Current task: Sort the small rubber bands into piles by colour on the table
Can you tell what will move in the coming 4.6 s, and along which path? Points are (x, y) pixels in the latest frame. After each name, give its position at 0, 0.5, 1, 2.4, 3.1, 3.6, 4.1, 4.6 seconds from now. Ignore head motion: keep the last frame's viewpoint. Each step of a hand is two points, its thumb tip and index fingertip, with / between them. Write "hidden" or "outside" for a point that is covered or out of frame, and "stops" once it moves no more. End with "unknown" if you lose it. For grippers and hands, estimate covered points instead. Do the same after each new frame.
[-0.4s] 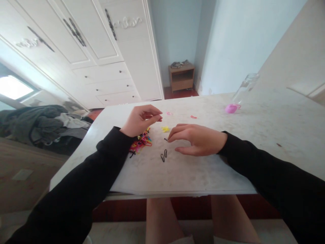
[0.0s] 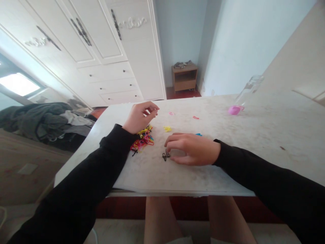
orange-red rubber band: hidden hidden (149, 143) (194, 111) (195, 118) hidden hidden hidden
blue rubber band: hidden hidden (150, 138) (150, 138) (150, 138) (154, 136) (158, 133) (162, 131)
left hand: (156, 112)/(158, 112) (155, 112)/(158, 112) (159, 115)/(161, 115) (152, 122)/(161, 124) (151, 126)/(160, 127) (153, 138)/(155, 138) (155, 137)/(153, 138) (165, 130)/(166, 127)
right hand: (171, 159)/(169, 159) (165, 159)/(162, 161) (155, 161)/(150, 150) (197, 111)/(195, 114) (196, 117)/(195, 116) (195, 115)/(194, 114) (194, 115)/(193, 115) (179, 125)/(179, 126)

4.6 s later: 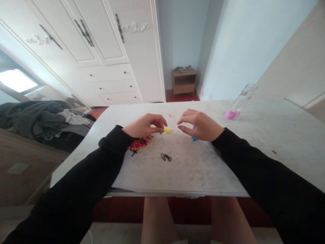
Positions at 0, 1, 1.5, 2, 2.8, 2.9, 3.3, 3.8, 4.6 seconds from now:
blue rubber band: (162, 132) (169, 134) (193, 124) (196, 136) hidden hidden hidden hidden hidden
pink rubber band: hidden hidden hidden hidden hidden hidden hidden (152, 118) (164, 112)
left hand: (165, 131)/(166, 129) (167, 132)/(166, 132) (158, 115)/(157, 118) (158, 115)/(157, 117) (149, 125)/(147, 126) (149, 126)/(147, 127) (149, 122)/(148, 126) (155, 114)/(152, 115) (162, 119)/(165, 116)
right hand: (179, 127)/(178, 128) (169, 137)/(171, 137) (198, 124)/(197, 127) (197, 136)/(198, 137) (196, 132)/(195, 135) (196, 133)/(195, 135) (194, 134)/(194, 136) (194, 134)/(192, 136) (193, 135)/(191, 138)

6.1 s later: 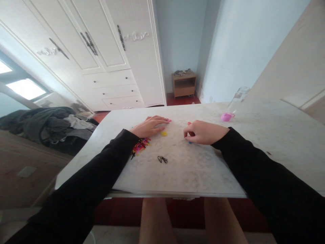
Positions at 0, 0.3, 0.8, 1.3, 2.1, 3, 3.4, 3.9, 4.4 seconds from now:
left hand: (165, 128)/(171, 123) (164, 126)/(168, 124) (154, 123)/(155, 125) (149, 127)/(151, 128) (152, 126)/(151, 127) (149, 127)/(152, 128) (149, 132)/(152, 131) (146, 129)/(151, 129) (147, 130)/(149, 132)

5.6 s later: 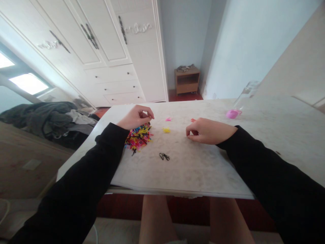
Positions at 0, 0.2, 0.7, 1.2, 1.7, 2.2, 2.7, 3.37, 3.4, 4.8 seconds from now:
black rubber band: hidden hidden (161, 126) (163, 128) (164, 127) (162, 128) (162, 130) (166, 157) (166, 157) hidden
orange-red rubber band: hidden hidden hidden hidden hidden hidden (160, 126) (162, 128) (162, 128) (168, 128)
left hand: (152, 121)/(152, 120) (156, 122)/(154, 121) (163, 129)/(159, 124) (165, 130)/(160, 126) (166, 128)/(163, 125) (166, 126)/(162, 124) (165, 124)/(161, 123) (166, 125)/(163, 123) (166, 126)/(163, 124) (165, 121)/(162, 121)
right hand: (190, 136)/(189, 139) (190, 136)/(189, 139) (180, 138)/(173, 134) (177, 146)/(160, 136) (177, 143)/(161, 131) (176, 144)/(159, 133) (176, 146)/(161, 137) (171, 161)/(169, 162) (170, 159)/(168, 160) (175, 137)/(167, 133)

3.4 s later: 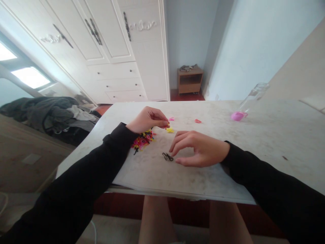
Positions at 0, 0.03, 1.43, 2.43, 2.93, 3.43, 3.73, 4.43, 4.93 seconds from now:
orange-red rubber band: (167, 127) (167, 127) (173, 128) (197, 120) hidden hidden hidden hidden hidden
yellow rubber band: (169, 125) (169, 125) (168, 120) (169, 125) (170, 131) (169, 134) stops
left hand: (171, 125)/(167, 123) (171, 125)/(167, 123) (170, 121)/(166, 120) (169, 126)/(168, 125) (170, 128)/(168, 127) (154, 119)/(154, 120) (153, 126)/(153, 126) (152, 125)/(151, 126) (158, 127)/(156, 126)
right hand: (175, 162)/(173, 163) (175, 160)/(173, 161) (179, 137)/(171, 133) (199, 120)/(199, 121) (198, 119)/(198, 119) (198, 119)/(198, 119) (198, 119)/(198, 120) stops

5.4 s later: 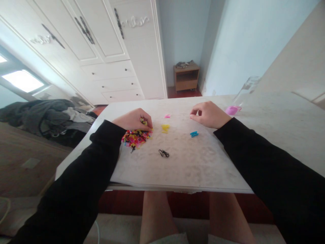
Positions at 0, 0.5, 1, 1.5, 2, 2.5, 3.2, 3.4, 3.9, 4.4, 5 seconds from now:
black rubber band: hidden (150, 129) (155, 116) (162, 115) (162, 114) (162, 114) (165, 120) (166, 122) (167, 122) (163, 152) (164, 153)
yellow rubber band: hidden hidden (157, 117) (163, 117) hidden hidden hidden (165, 124) stops
left hand: (152, 130)/(151, 130) (151, 130)/(151, 129) (157, 116)/(154, 116) (164, 116)/(161, 115) (162, 117)/(162, 115) (162, 116)/(162, 114) (167, 121)/(165, 114) (168, 124)/(166, 118) (168, 124)/(163, 120) (165, 119)/(164, 120) (165, 123)/(164, 123)
right hand: (192, 116)/(192, 118) (192, 116)/(191, 119) (191, 117)/(191, 119) (192, 117)/(191, 119) (191, 117)/(191, 120) (191, 118)/(191, 120) (179, 125)/(174, 122) (175, 133)/(165, 128) (174, 131)/(166, 127) (166, 153)/(166, 156) (168, 153)/(171, 156)

